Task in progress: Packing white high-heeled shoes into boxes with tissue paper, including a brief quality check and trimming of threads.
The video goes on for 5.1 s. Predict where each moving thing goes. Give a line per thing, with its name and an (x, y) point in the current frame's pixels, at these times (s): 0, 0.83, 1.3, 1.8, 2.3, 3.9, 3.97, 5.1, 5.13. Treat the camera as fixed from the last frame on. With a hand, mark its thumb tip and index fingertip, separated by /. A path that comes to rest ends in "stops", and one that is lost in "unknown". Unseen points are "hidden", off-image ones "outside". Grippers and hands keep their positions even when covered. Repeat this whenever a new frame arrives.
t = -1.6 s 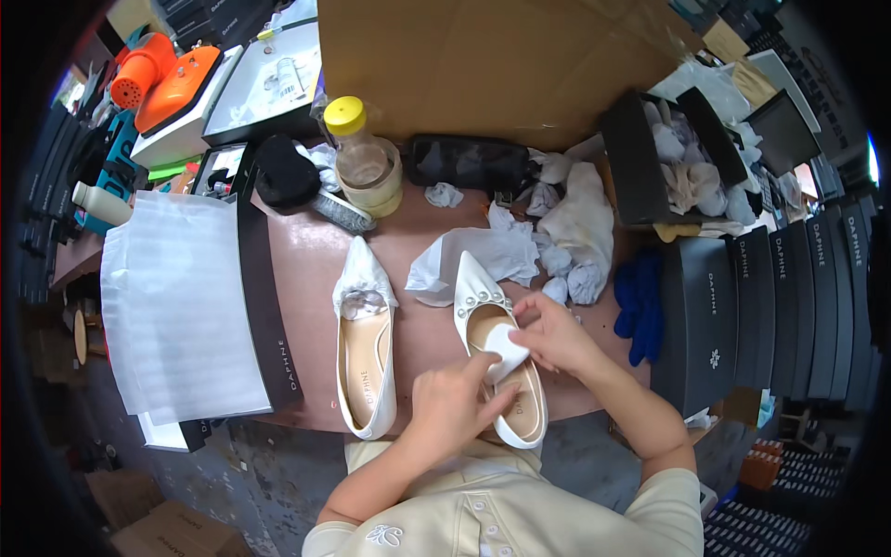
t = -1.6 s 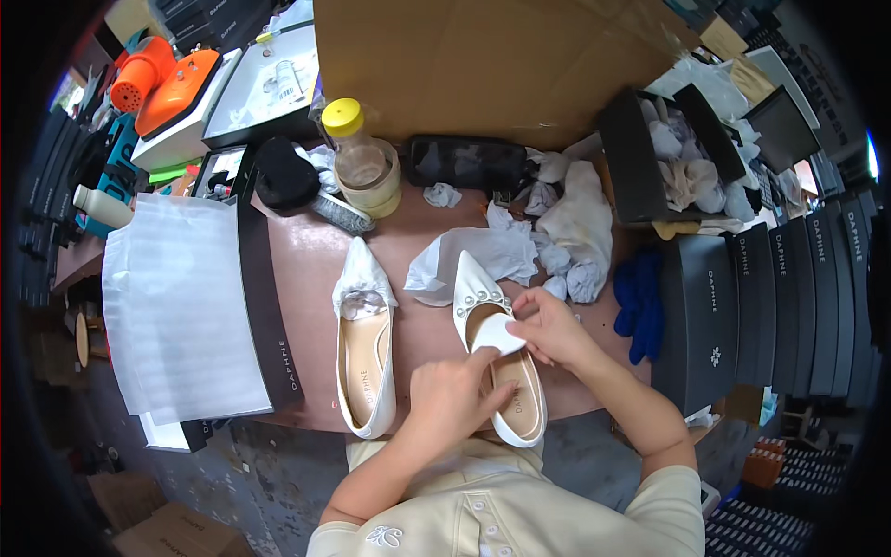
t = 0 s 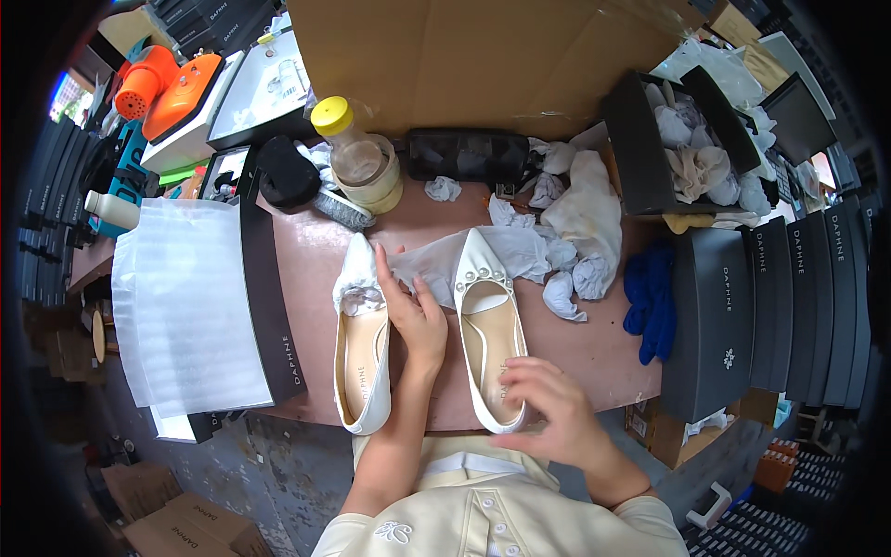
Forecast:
white high-heeled shoe: (490, 331) (495, 339) (498, 344) (500, 338) (494, 344) (489, 373) stops
strip of white tissue paper: (452, 260) (505, 259) (486, 269) (495, 274) (485, 263) (470, 275) stops
crumpled tissue wad: (561, 295) (561, 295) (561, 295) (560, 287) (488, 307) stops
white ribbed foam sheet: (188, 306) (188, 306) (188, 306) (188, 306) (188, 306) (195, 301) (200, 291) (258, 327) (258, 327)
left hand: (417, 280)/(379, 246) (467, 294)/(468, 275) (472, 301)/(476, 289) (469, 293)/(469, 282) (471, 291)/(461, 281) (135, 312)/(133, 297) (120, 243)/(108, 224) (114, 235)/(89, 221) (108, 220)/(78, 197)
right hand: (504, 415)/(525, 388) (535, 261)/(537, 256) (493, 300)/(487, 293) (569, 319)/(556, 292) (489, 324)/(500, 296) (255, 455)/(234, 434) (205, 422)/(186, 397) (359, 412)/(386, 373) (371, 418)/(391, 380)

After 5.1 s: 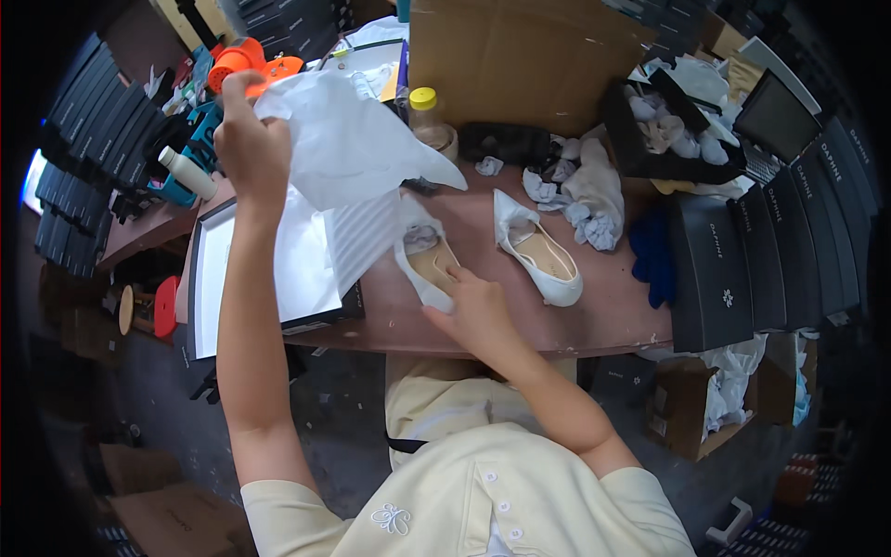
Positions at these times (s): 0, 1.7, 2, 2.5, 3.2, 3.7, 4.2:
white fabric shoe bag: (348, 142) (424, 229) (373, 214) (491, 230) (319, 235) (296, 233) (287, 244)
white fabric shoe bag: hidden hidden hidden hidden (305, 201) (105, 277) (423, 234)
white ribbed foam sheet: (348, 237) (348, 237) (348, 237) (290, 237) (398, 208) (309, 237) (309, 237)
left hand: (267, 113)/(257, 83) (442, 305)/(438, 263) (411, 269)/(391, 244) (320, 326)/(318, 321) (329, 251)/(323, 233) (141, 310)/(133, 300) (357, 282)/(369, 253)
right hand: (429, 318)/(448, 290) (480, 332)/(477, 291) (655, 276)/(652, 243) (473, 255)/(470, 216) (314, 300)/(326, 265) (329, 275)/(357, 241) (588, 260)/(507, 164)

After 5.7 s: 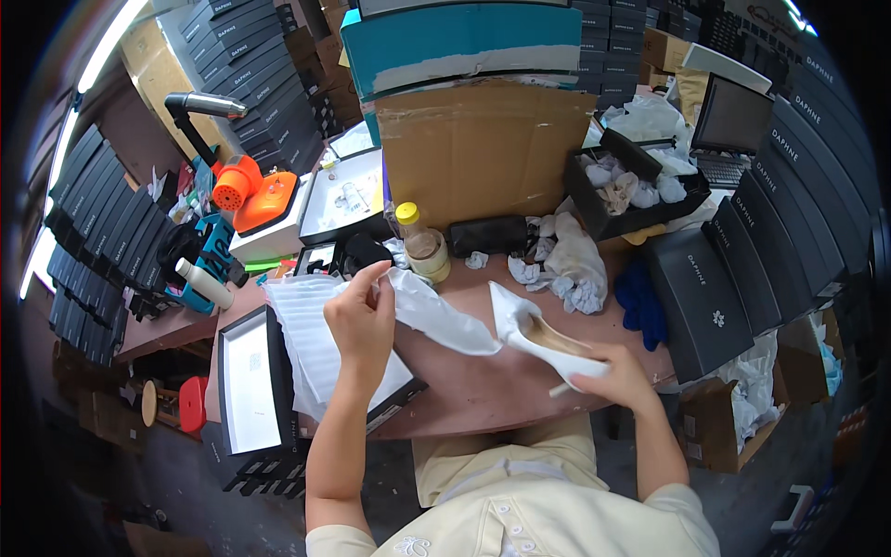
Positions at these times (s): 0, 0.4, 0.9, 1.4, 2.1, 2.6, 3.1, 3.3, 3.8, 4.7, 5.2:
white high-heeled shoe: (546, 341) (554, 400) (541, 396) hidden hidden hidden hidden hidden hidden hidden hidden
strip of white tissue paper: (511, 311) (497, 360) hidden hidden hidden hidden hidden hidden hidden hidden hidden
white fabric shoe bag: (434, 313) (446, 310) (452, 337) (493, 347) (452, 393) (541, 374) (586, 359) (500, 395) (404, 306) (354, 339) (354, 324)
white ribbed foam sheet: (309, 334) (309, 334) (309, 334) (309, 334) (309, 334) (309, 334) (324, 336) (365, 300) (354, 266) (354, 266) (398, 353)
black shoebox base: (383, 383) (383, 383) (383, 383) (383, 383) (383, 383) (383, 383) (383, 383) (383, 383) (383, 383) (346, 343) (396, 364)
left hand: (382, 280)/(383, 265) (472, 307)/(472, 296) (503, 406)/(516, 381) (409, 290)/(420, 275) (459, 295)/(485, 275) (514, 379)/(543, 371) (372, 358)/(355, 354) (457, 354)/(448, 323) (341, 375)/(327, 353) (345, 361)/(334, 340) (369, 401)/(346, 381)
right hand: (573, 382)/(575, 360) (639, 407)/(595, 404) (588, 383)/(544, 391) (580, 399)/(572, 396) (471, 425)/(479, 359) (535, 414)/(534, 335) (545, 329)/(518, 337) (453, 352)/(437, 359) (354, 235)/(330, 250) (329, 322)/(331, 305) (394, 330)/(393, 279)

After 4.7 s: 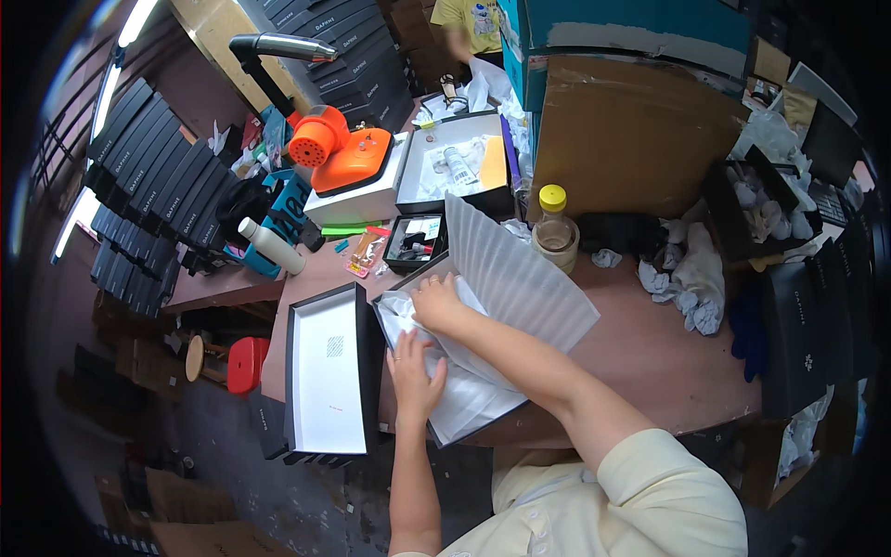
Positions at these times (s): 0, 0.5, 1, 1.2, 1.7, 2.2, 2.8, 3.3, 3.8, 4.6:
white fabric shoe bag: (443, 334) (467, 330) hidden hidden hidden hidden hidden hidden hidden hidden
white ribbed foam sheet: (518, 285) (527, 373) (547, 385) hidden hidden hidden hidden hidden hidden hidden
black shoebox base: (459, 355) (524, 387) (549, 391) (539, 390) (523, 387) (602, 385) (802, 324) stops
black shoebox lid with white lining: (329, 373) (329, 373) (331, 353) (557, 303) (518, 376) (608, 378) (827, 314) stops
black shoebox lid with white lining: hidden (324, 386) (324, 386) (324, 386) (324, 386) (324, 386) (324, 386) (319, 383) (602, 377) (426, 320)
black shoebox base: hidden hidden (364, 395) (364, 395) (364, 395) (364, 395) (364, 395) (358, 392) (601, 389) (620, 379)
left hand: (437, 363)/(426, 338) (466, 412)/(440, 388) (347, 444)/(357, 438) (493, 485)/(515, 458) (468, 395)/(460, 379) (553, 418)/(537, 369) (725, 388)/(723, 342) (299, 430)/(309, 424) (511, 491)/(516, 483) (483, 483)/(429, 427)
right hand: (418, 315)/(420, 295) (516, 342)/(517, 281) (599, 374)/(618, 301) (649, 316)/(621, 278) (552, 370)/(563, 331) (663, 376)/(656, 344) (797, 429)/(814, 419) (553, 416)/(550, 398) (707, 342)/(711, 329) (643, 417)/(653, 370)

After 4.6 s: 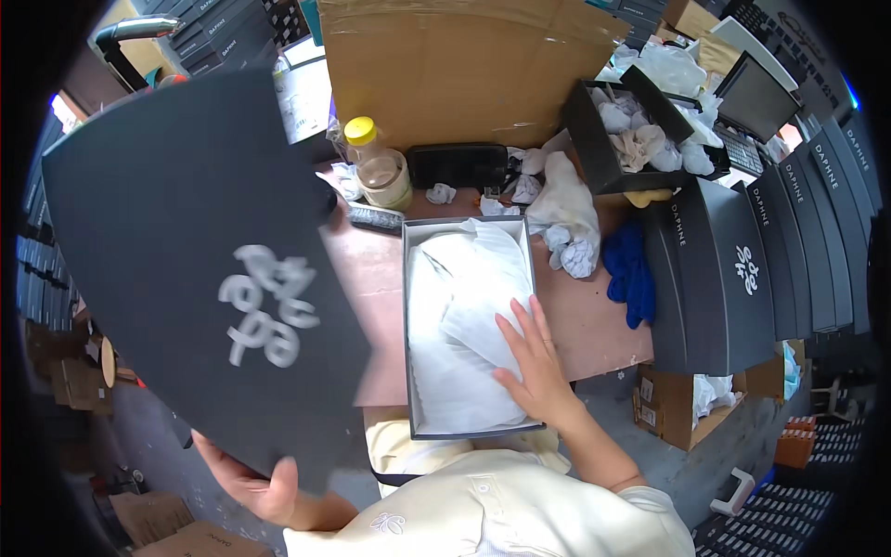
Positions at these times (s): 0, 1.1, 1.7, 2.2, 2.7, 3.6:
black shoebox lid with white lining: (216, 278) (239, 356) stops
black shoebox base: (471, 327) (325, 297) (347, 305) stops
white fabric shoe bag: (473, 299) (420, 258) (381, 341) (384, 366) (383, 372) (453, 335)
white ribbed foam sheet: (459, 390) (324, 312) (352, 276) stops
left hand: (285, 452)/(229, 392) (376, 358)/(343, 313) (291, 335)/(286, 293) (242, 333)/(263, 306) (278, 353)/(296, 323) (344, 185)/(358, 167)
right hand: (495, 372)/(504, 319) (462, 247)/(442, 222) (509, 317)/(510, 308) (561, 363)/(534, 356) (432, 403)/(422, 380) (531, 443)/(541, 432)

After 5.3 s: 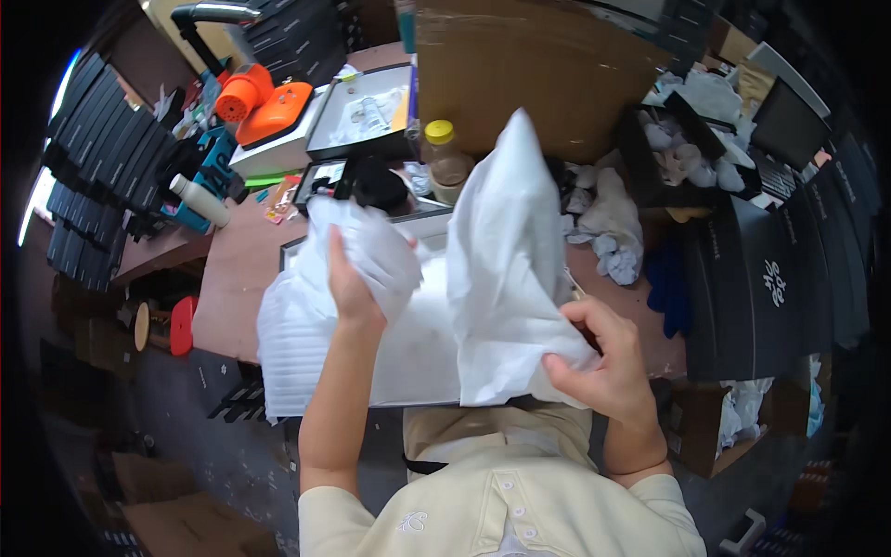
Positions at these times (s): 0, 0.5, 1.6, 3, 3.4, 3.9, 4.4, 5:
white fabric shoe bag: (373, 258) (362, 314) stops
white fabric shoe bag: (508, 272) (469, 288) (476, 326) (369, 257) (346, 247) stops
crumpled tissue wad: hidden hidden hidden (483, 288) (475, 281) (472, 298) (480, 311) (536, 219)
left hand: (333, 240)/(377, 224) (383, 214)/(414, 203) (344, 264)/(384, 247) (367, 304)/(361, 299) (350, 316)/(332, 288) (518, 356)/(494, 347) (528, 357)/(510, 347) (525, 371)/(502, 363)
right hand: (536, 356)/(542, 323) (602, 332)/(618, 337) (529, 393)/(539, 354) (488, 412)/(505, 404) (514, 353)/(521, 325) (490, 302)/(491, 295) (504, 306)/(506, 301) (482, 325)/(481, 321)

